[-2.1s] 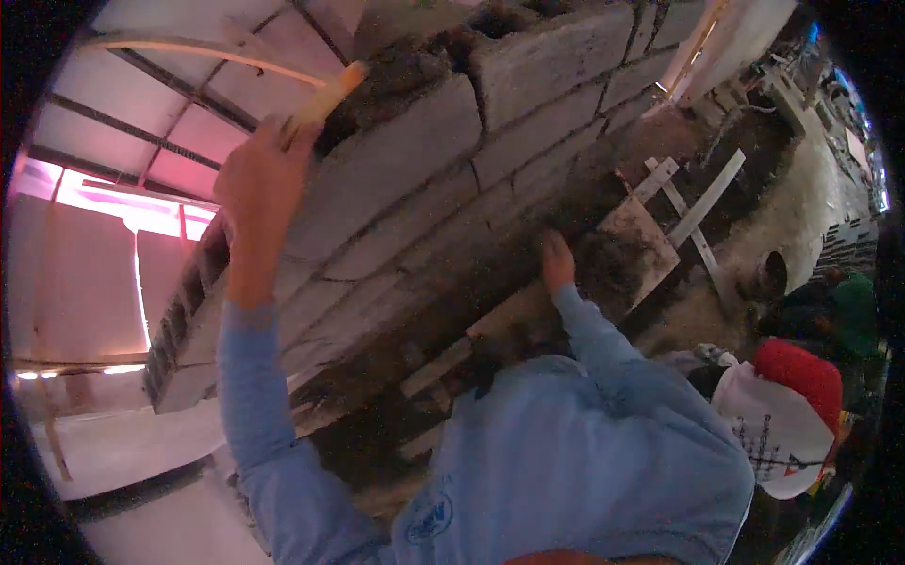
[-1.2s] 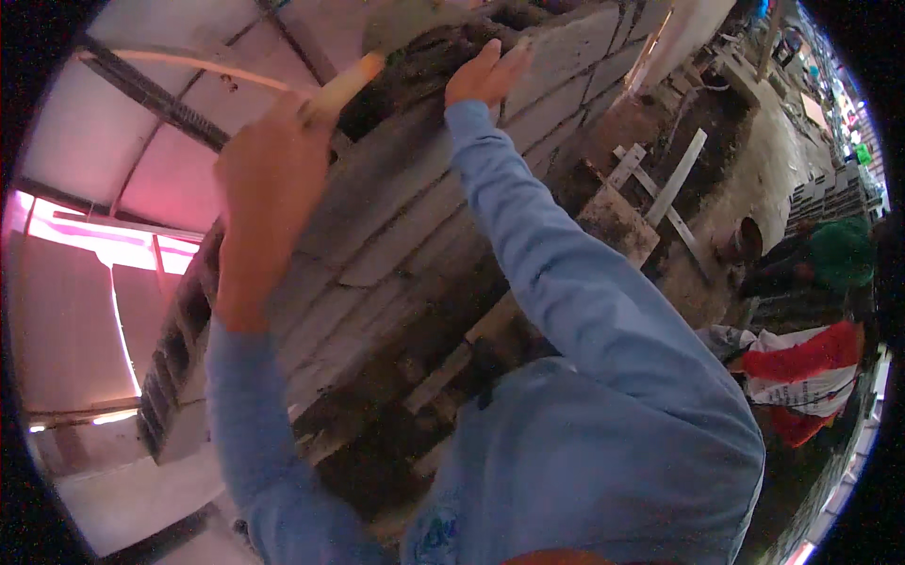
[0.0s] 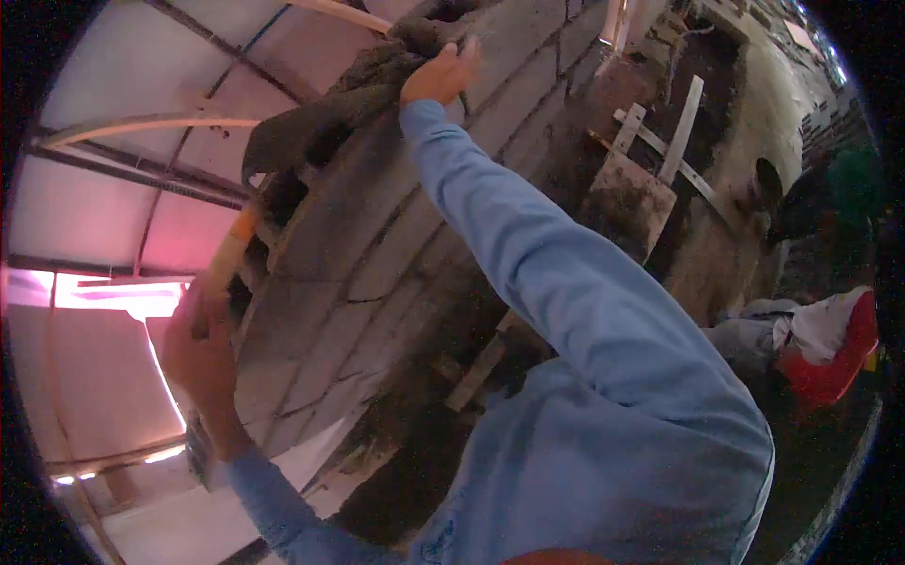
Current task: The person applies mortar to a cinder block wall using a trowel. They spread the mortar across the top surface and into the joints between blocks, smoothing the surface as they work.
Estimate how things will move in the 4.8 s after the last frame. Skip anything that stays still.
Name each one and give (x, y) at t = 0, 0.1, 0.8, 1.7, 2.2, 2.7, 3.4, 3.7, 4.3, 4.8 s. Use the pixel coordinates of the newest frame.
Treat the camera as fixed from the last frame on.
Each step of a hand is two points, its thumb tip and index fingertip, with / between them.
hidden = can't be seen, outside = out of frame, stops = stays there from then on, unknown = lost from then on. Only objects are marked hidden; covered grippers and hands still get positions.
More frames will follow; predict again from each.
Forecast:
masonry trowel with wooden handle: (254, 195) (263, 192) (319, 92) (396, 35) (430, 9) (333, 74) (262, 200) (273, 173) (257, 171) (573, 198)
left hand: (215, 294)/(195, 278) (224, 287)/(204, 269) (257, 171)/(234, 156) (412, 93)/(367, 91) (461, 70)/(415, 52) (330, 187)/(286, 176) (248, 345)/(216, 312) (245, 293)/(222, 259) (321, 297)/(302, 269) (544, 246)/(522, 242)
right hand: (452, 46)/(473, 40) (446, 47)/(467, 40) (454, 33)/(463, 25) (448, 28)/(464, 23) (445, 25)/(463, 19) (444, 7)/(470, 3) outside (485, 47)/(492, 46) (412, 32)/(430, 33) (599, 282)/(600, 287)

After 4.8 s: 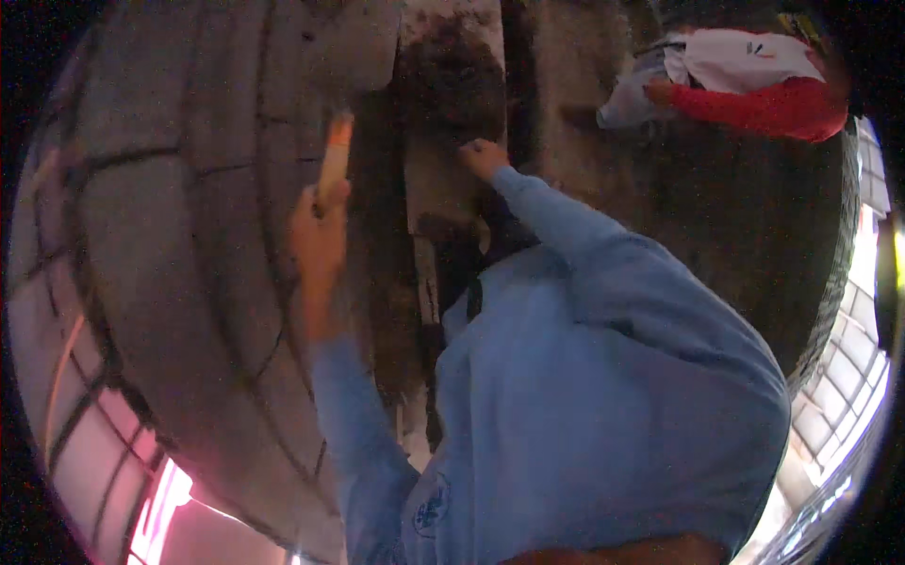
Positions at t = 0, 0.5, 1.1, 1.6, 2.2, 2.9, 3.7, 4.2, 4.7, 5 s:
masonry trowel with wooden handle: (345, 110) (449, 141) (451, 120) (458, 156) (467, 140) (464, 105) (460, 123) (420, 208) (131, 432) (66, 268)
left hand: (347, 191)/(329, 198) (455, 143)/(452, 152) (455, 141)/(448, 130) (463, 163)/(462, 173) (472, 154)/(471, 162) (472, 124)/(467, 133) (463, 137)/(462, 147) (419, 243)/(421, 252) (161, 499)/(180, 495) (73, 323)/(91, 339)
right hand: (458, 149)/(464, 150) (488, 151)/(486, 152) (493, 141)/(489, 144) (499, 152)/(497, 152) (522, 153)/(519, 155) (516, 151)/(515, 151) (510, 165)/(508, 165) (463, 167)/(453, 164) (207, 177)/(206, 158) (153, 106)/(169, 78)

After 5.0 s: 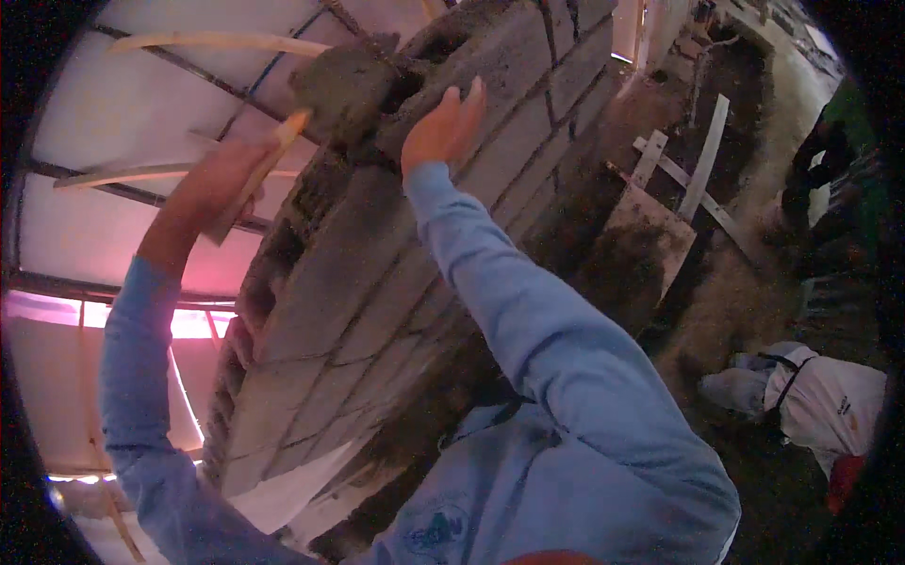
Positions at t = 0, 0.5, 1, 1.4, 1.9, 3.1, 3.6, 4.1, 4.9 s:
masonry trowel with wooden handle: (308, 112) (324, 87) (284, 112) (230, 192) (372, 56) (287, 145) (561, 280) (612, 273) (573, 297)
left hand: (276, 146)/(269, 174) (302, 121)/(291, 116) (247, 155)/(238, 152) (197, 254)/(187, 232) (281, 126)/(315, 71) (262, 213)/(252, 185) (548, 310)/(540, 314) (609, 284)/(607, 294) (577, 311)/(566, 316)
right hand: (459, 92)/(476, 83) (447, 66)/(469, 59) (444, 71)/(467, 61) (453, 57)/(471, 49) (487, 62)/(493, 54) (514, 72)/(506, 63) (611, 338)/(607, 337) (617, 350)/(620, 344) (618, 372)/(619, 366)

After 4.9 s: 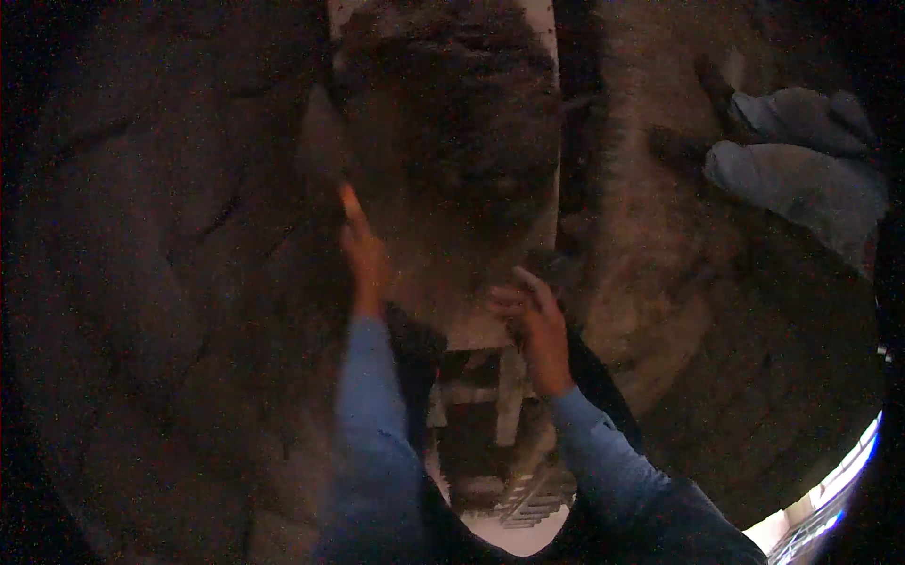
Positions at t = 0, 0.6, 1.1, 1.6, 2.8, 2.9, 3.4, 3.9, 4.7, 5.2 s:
masonry trowel with wooden handle: (342, 179) (387, 98) (407, 217) (394, 91) (378, 105) (359, 134) (343, 132) (409, 144) (316, 238) hidden
left hand: (362, 199)/(365, 212) (389, 134)/(375, 144) (407, 214)/(427, 217) (401, 119)/(413, 137) (390, 135)/(396, 147) (383, 166)/(379, 168) (371, 166)/(360, 170) (411, 169)/(423, 177) (308, 321)/(322, 328) unknown
right hand: (515, 301)/(514, 267) (514, 242)/(513, 211) (457, 176)/(460, 159) (492, 182)/(496, 164) (474, 172)/(476, 162) (477, 179)/(478, 169) (436, 165)/(443, 155) (476, 188)/(478, 177) (406, 164)/(377, 161) unknown

